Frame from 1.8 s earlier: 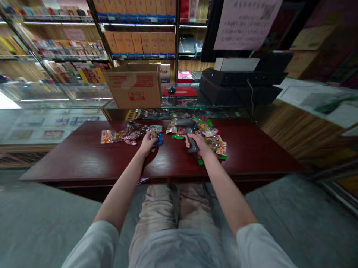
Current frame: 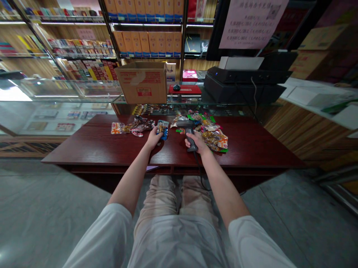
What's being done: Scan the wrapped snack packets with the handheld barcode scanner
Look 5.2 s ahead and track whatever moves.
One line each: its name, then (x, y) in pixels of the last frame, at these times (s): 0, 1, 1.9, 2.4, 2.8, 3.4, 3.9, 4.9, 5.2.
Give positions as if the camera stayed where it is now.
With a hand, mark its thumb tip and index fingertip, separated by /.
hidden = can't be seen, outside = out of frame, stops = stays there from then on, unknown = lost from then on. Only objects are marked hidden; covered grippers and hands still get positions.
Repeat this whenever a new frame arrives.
black handheld barcode scanner: (190, 132) (189, 133) (191, 130) (191, 120) (186, 123) (200, 118) (207, 120) (190, 116) (191, 118)
blue snack packet: (163, 130) (163, 130) (151, 125) (151, 119) (160, 124) (148, 119) (131, 136) stops
clear and white packet of golden snack: (176, 121) (176, 121) (176, 121) (176, 121) (176, 121) (176, 121) (176, 121) (158, 106) (162, 108)
left hand: (163, 134)/(163, 128) (163, 133)/(163, 128) (153, 127)/(160, 124) (146, 115)/(160, 119) (157, 121)/(167, 125) (152, 122)/(143, 118) (170, 121)/(165, 117) (162, 109)/(160, 106) (166, 111)/(163, 108)
right hand: (186, 134)/(186, 132) (186, 135)/(186, 134) (189, 132)/(187, 131) (190, 121)/(188, 123) (185, 125)/(182, 125) (197, 117)/(193, 119) (204, 116)/(200, 118) (187, 119)/(184, 120) (190, 121)/(186, 121)

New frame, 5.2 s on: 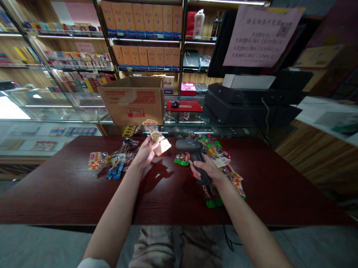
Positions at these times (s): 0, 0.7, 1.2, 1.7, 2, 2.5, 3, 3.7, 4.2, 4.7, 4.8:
black handheld barcode scanner: (195, 156) (217, 156) (222, 157) (222, 158) (220, 161) (200, 163) (191, 168) (198, 167) (209, 163) (225, 162) (226, 162)
clear and white packet of golden snack: (156, 137) (120, 156) stops
dark red and silver snack packet: hidden (185, 146) (185, 146) (182, 146) (169, 156) (158, 142) (159, 145) (141, 139) (131, 145) stops
left hand: (160, 142)/(158, 136) (134, 149)/(130, 142) (179, 141)/(173, 137) (181, 148)/(178, 145) (168, 156)/(165, 154) (155, 150)/(153, 141) (162, 158)/(161, 141) (148, 155)/(147, 140) (148, 153)/(144, 143) (181, 149)/(178, 149) (179, 151)/(176, 149)
right hand: (193, 162)/(188, 158) (210, 153)/(207, 151) (216, 150)/(214, 148) (217, 151)/(214, 149) (214, 153)/(211, 151) (196, 167)/(191, 165) (188, 174)/(184, 171) (194, 170)/(192, 167) (205, 164)/(201, 163) (220, 154)/(217, 152) (221, 155)/(217, 153)

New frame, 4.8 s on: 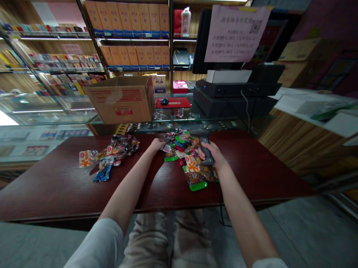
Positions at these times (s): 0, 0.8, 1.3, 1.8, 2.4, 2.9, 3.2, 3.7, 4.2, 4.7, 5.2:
black handheld barcode scanner: (205, 149) (171, 151) (175, 151) (202, 148) (205, 149) (188, 145) (170, 146) (173, 148) (173, 149) (173, 149) (175, 148)
dark red and silver snack packet: (167, 142) (136, 134) (133, 131) (134, 141) (124, 143) stops
green-edged clear snack packet: (171, 154) (171, 154) (171, 154) (171, 154) (169, 151) (142, 139) (141, 145) (141, 146) (146, 145) (148, 143) (150, 144)
left hand: (168, 145)/(165, 143) (141, 141)/(134, 136) (137, 142)/(131, 134) (137, 147)/(134, 139) (171, 155)/(164, 143) (142, 137)/(147, 136) (135, 136)/(144, 138) (138, 138)/(146, 138) (143, 139)/(141, 139) (133, 137)/(144, 133) (137, 137)/(146, 132)
right hand: (201, 143)/(198, 142) (168, 153)/(166, 151) (172, 153)/(171, 152) (197, 141)/(196, 140) (199, 143)/(197, 143) (183, 140)/(179, 141) (167, 148)/(166, 146) (170, 150)/(168, 149) (169, 151)/(168, 151) (169, 152)/(167, 151) (172, 150)/(169, 149)

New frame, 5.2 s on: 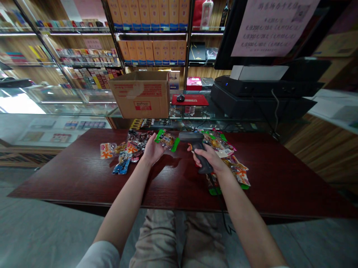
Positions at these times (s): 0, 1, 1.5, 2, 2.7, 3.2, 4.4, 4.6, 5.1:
black handheld barcode scanner: (197, 147) (195, 151) (196, 151) (195, 152) (196, 154) (203, 147) (232, 147) (246, 144) (247, 145)
green-edged clear snack packet: (167, 141) (154, 147) (158, 150) (159, 150) (158, 149) (158, 150) (206, 140) (224, 139) (234, 141)
left hand: (156, 133)/(165, 128) (145, 132)/(162, 130) (150, 131)/(173, 132) (152, 131)/(174, 132) (151, 130)/(172, 130) (152, 130)/(172, 132) (199, 132)/(196, 136) (220, 135)/(216, 132) (213, 136)/(208, 129)
right hand: (194, 150)/(190, 149) (192, 154)/(188, 152) (192, 155)/(188, 154) (191, 156)/(188, 155) (193, 158)/(189, 155) (200, 150)/(194, 148) (224, 142)/(223, 142) (236, 139)/(234, 139) (238, 139)/(237, 140)

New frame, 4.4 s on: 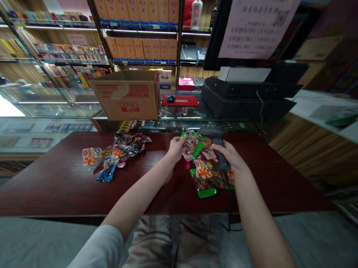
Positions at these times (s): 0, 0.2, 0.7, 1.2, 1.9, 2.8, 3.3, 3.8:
black handheld barcode scanner: (219, 150) (232, 146) (234, 146) (223, 146) (199, 147) (197, 155) (199, 153) (219, 146)
green-edged clear snack packet: (192, 144) (211, 141) (220, 144) stops
green-edged clear snack packet: hidden hidden (200, 136) (192, 137) (161, 146) (161, 147) (164, 148) (192, 145)
left hand: (188, 134)/(185, 138) (208, 137)/(204, 133) (202, 138)/(197, 130) (189, 142)/(187, 139) (153, 150)/(148, 144) (153, 151)/(148, 146) (156, 150)/(152, 144) (183, 147)/(182, 140)
right hand: (211, 145)/(211, 144) (222, 141)/(222, 141) (225, 141)/(224, 142) (214, 143)/(215, 143) (196, 150)/(193, 150) (197, 161)/(192, 157) (199, 160)/(193, 156) (216, 144)/(213, 143)

